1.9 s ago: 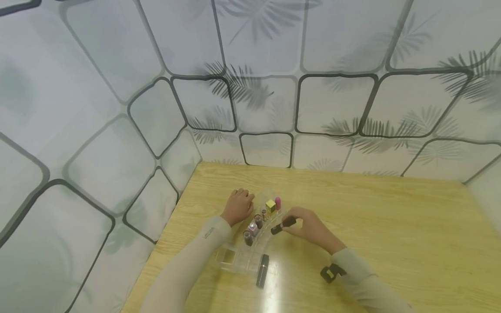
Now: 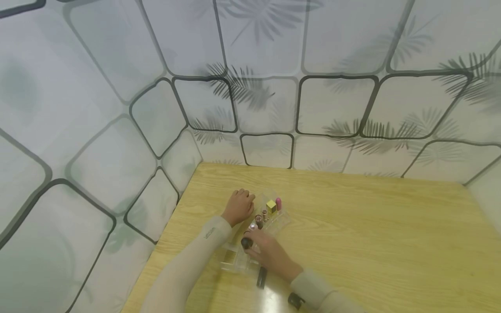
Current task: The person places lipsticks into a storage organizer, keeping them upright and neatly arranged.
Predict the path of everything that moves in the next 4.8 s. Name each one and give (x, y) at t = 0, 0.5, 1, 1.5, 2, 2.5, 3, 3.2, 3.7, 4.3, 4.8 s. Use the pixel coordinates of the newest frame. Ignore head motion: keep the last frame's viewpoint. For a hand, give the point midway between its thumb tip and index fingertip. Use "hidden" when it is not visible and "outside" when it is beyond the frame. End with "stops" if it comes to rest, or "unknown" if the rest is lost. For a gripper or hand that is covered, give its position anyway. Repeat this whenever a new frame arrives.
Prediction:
black lipstick tube with gold band: (262, 274) (262, 274) (262, 274) (262, 274) (262, 274) (262, 274) (262, 274) (262, 274) (263, 272) (272, 270) (273, 263)
right hand: (244, 244) (244, 243) (241, 246) (243, 248) (244, 247) (255, 249) (265, 262) (264, 264) (264, 269) (275, 268) (277, 264)

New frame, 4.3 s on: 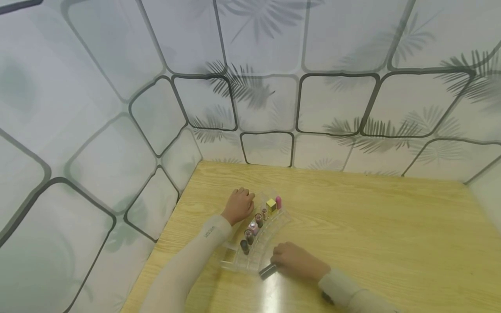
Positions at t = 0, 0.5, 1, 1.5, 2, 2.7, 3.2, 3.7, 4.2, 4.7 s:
black lipstick tube with gold band: (272, 269) (272, 262) (276, 242) (275, 231) (278, 227) (307, 219) (318, 220) (307, 224) (286, 228) (250, 253)
left hand: (251, 200) (251, 200) (252, 200) (251, 200) (251, 200) (277, 203) (305, 226) (301, 221) (285, 227) (245, 201)
right hand: (275, 267) (277, 263) (281, 242) (275, 231) (277, 226) (307, 219) (320, 220) (310, 226) (285, 232) (251, 253)

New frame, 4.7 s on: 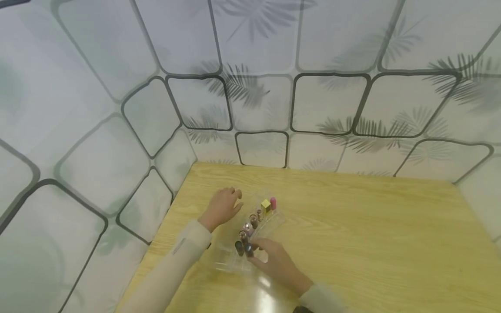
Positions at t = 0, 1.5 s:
black lipstick tube with gold band: (248, 250) (238, 258)
right hand: (248, 252) (236, 260)

